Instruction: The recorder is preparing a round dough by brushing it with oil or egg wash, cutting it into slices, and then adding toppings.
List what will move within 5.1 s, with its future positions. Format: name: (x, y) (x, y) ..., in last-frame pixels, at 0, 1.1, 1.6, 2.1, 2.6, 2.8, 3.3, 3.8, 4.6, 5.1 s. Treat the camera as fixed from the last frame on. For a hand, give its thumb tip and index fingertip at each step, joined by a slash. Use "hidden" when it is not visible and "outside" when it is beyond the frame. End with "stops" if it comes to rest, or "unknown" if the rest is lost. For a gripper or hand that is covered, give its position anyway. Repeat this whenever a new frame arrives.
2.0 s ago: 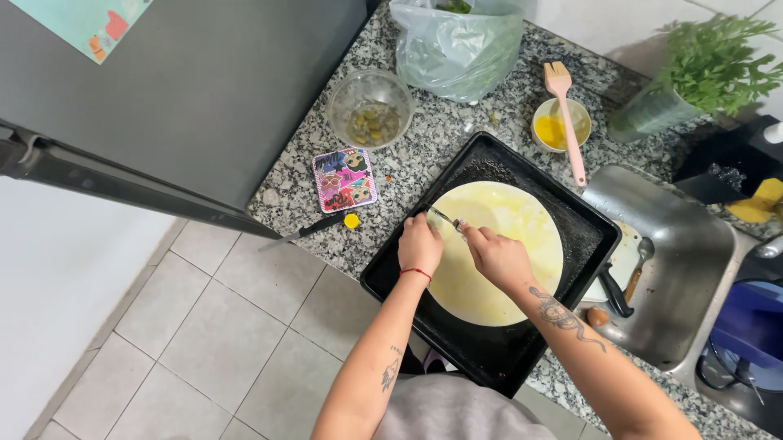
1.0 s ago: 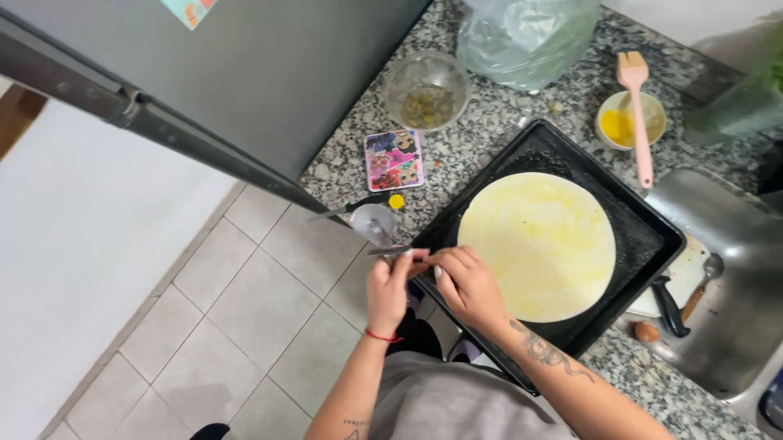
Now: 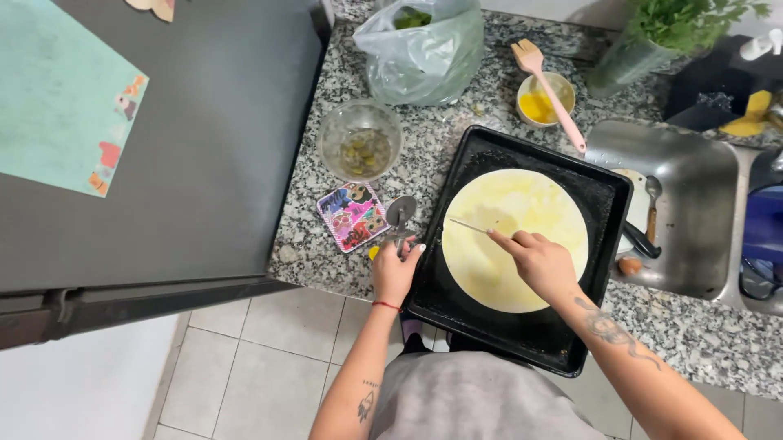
metal pizza cutter wheel: (400, 227) (418, 221) (428, 221) (578, 393) outside outside outside outside outside (574, 426)
small black-handled knife: (482, 231) (488, 232) (724, 336) outside outside outside outside outside (458, 294) (478, 273)
left hand: (418, 249)/(409, 244) (425, 238)/(417, 240) (445, 244)/(430, 246) (557, 421)/(548, 405) outside outside outside outside (449, 331)/(455, 304) (505, 323)/(509, 293)
right hand: (522, 256)/(489, 231) (524, 254)/(493, 229) (747, 369)/(759, 349) outside outside outside outside outside outside outside

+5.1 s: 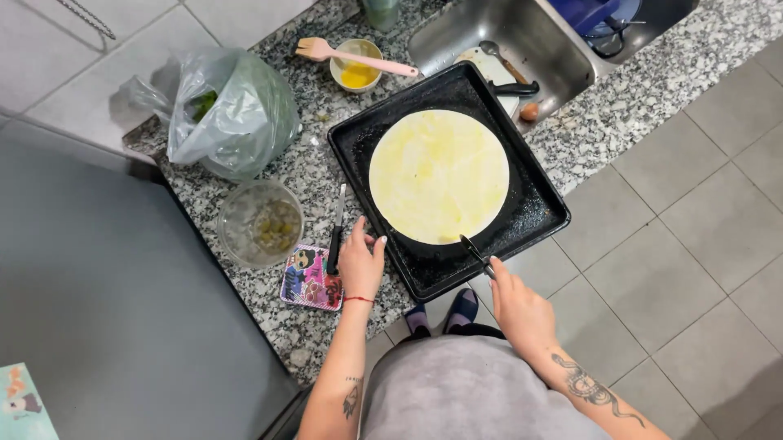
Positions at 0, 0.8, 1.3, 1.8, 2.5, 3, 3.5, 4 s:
metal pizza cutter wheel: (478, 255) (472, 246) (469, 244) (468, 244) (470, 246) (461, 233) (451, 220) (438, 205)
right hand: (492, 285)/(496, 263) (489, 281)/(484, 252) (488, 278)/(482, 251) (487, 277)/(482, 251) (489, 280)/(483, 254) (479, 265)/(475, 240) (466, 252)/(465, 228) (456, 233)/(453, 212)

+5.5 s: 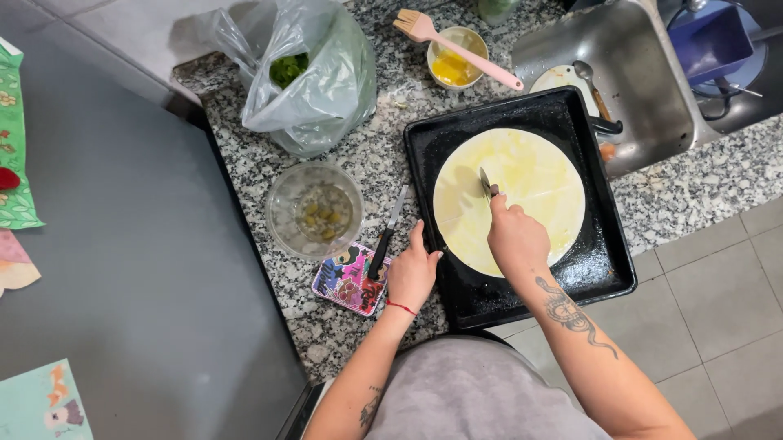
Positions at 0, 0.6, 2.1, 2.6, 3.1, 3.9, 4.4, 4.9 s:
metal pizza cutter wheel: (491, 187) (474, 139) (561, 269) (556, 246) (549, 222) (529, 152) (549, 133) (594, 268)
left hand: (439, 253)/(416, 222) (439, 254)/(415, 221) (429, 215)/(408, 190) stops
right hand: (503, 220)/(502, 197) (487, 171)/(485, 150) (571, 309)/(572, 282) (566, 282)/(567, 258) (558, 253)/(559, 233) (541, 181)/(538, 162) (557, 157)/(562, 149) (601, 299)/(605, 283)

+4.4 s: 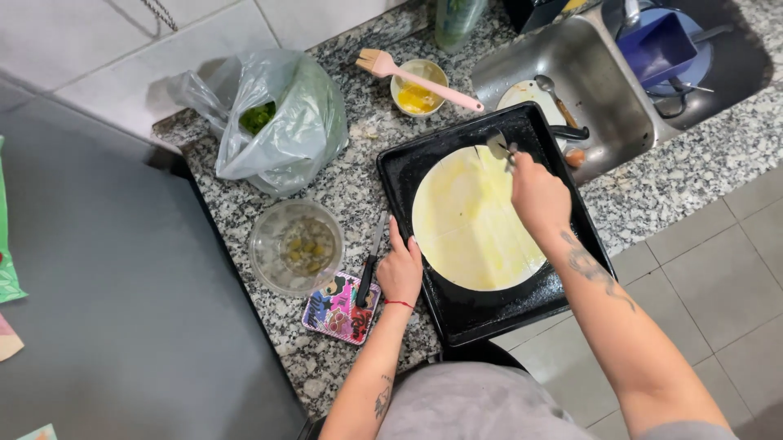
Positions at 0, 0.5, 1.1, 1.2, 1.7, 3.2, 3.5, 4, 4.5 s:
metal pizza cutter wheel: (508, 154) (569, 278) (557, 264) (553, 259) (540, 230) (591, 248) (581, 249) (569, 229) (553, 195)
right hand: (518, 175)/(522, 167) (580, 308)/(582, 291) (571, 297)/(568, 275) (569, 291)/(565, 269) (555, 258)/(553, 240) (603, 272)/(604, 257) (595, 274)/(592, 259) (581, 253)/(579, 238) (567, 218)/(562, 204)

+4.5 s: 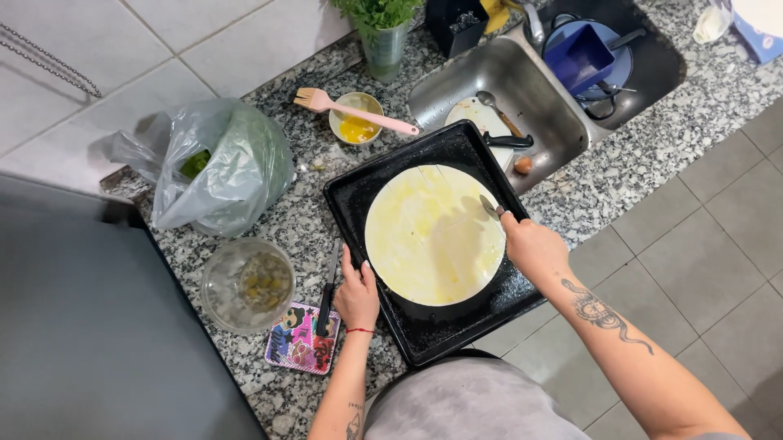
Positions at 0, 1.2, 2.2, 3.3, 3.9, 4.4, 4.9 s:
metal pizza cutter wheel: (497, 211) (462, 316) (446, 299) (421, 245) (390, 190) (435, 298) (430, 301)
right hand: (512, 232)/(506, 219) (473, 350)/(470, 328) (460, 349)/(452, 315) (423, 277)/(419, 255) (386, 217)/(376, 194) (430, 325)/(431, 308) (437, 350)/(429, 316)

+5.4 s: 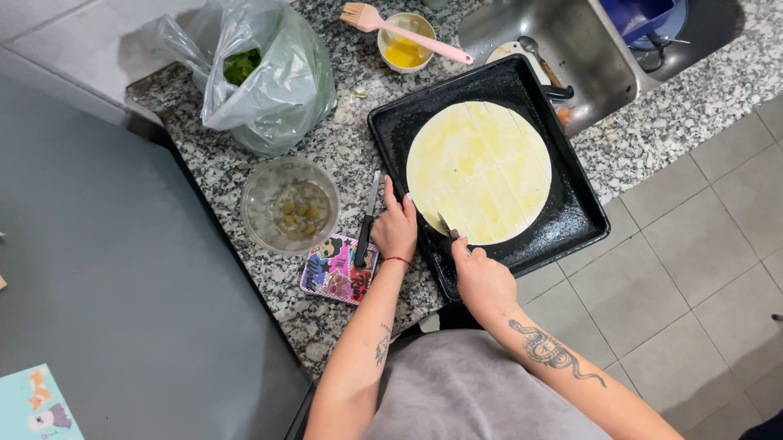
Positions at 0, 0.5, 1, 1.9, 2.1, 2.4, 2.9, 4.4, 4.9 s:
metal pizza cutter wheel: (450, 231) (441, 210) (422, 171) (344, 180) (332, 177) stops
left hand: (408, 197)/(384, 176) (407, 195)/(383, 175) (405, 195)/(380, 174) (358, 255)/(354, 242) (365, 274)/(360, 262) (400, 278)/(398, 285) (769, 343)/outside (768, 117)/(740, 110) outside/(758, 182)
right hand: (469, 269)/(465, 240) (455, 241)/(451, 216) (432, 197)/(428, 172) (373, 221)/(361, 200) (389, 233)/(375, 206) (507, 259)/(512, 262) (705, 292)/(695, 271) outside outside

